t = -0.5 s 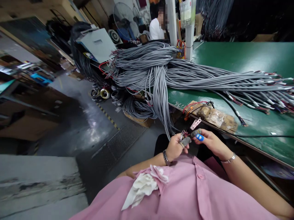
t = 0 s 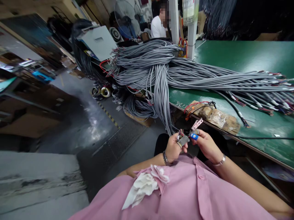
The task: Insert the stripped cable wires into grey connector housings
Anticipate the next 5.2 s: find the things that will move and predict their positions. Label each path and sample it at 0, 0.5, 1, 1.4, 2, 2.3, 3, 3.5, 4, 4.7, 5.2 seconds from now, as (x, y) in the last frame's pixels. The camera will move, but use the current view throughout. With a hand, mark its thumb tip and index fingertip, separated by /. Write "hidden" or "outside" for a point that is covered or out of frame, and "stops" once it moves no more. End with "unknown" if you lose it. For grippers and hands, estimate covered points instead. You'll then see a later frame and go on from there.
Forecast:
grey cable with stripped coloured wires: (181, 135) (182, 131) (183, 131) (182, 134) (181, 134) (183, 129) (183, 133) (176, 141) (183, 143) (182, 140) (181, 136)
left hand: (187, 137)/(186, 142) (189, 134)/(188, 138) (190, 134)/(189, 139) (189, 137)/(187, 141) (187, 138)/(186, 142) (189, 132)/(188, 136) (190, 135)/(189, 139) (184, 142)/(187, 145) (190, 148)/(188, 147) (189, 145)/(188, 149) (183, 137)/(183, 143)
right hand: (193, 135)/(194, 137) (201, 121)/(195, 125) (203, 121)/(196, 124) (199, 133)/(195, 136) (198, 130)/(196, 133) (203, 122)/(195, 127) (207, 122)/(198, 127) (198, 139)/(197, 137) (191, 144)/(191, 144) (189, 139)/(191, 140) (188, 142)/(190, 144)

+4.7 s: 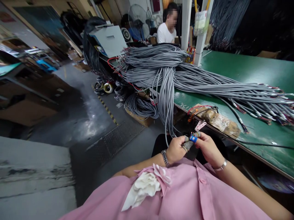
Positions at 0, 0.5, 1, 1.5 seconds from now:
left hand: (192, 144)/(190, 148) (187, 136)/(186, 142) (192, 143)/(187, 147) (190, 140)/(187, 146)

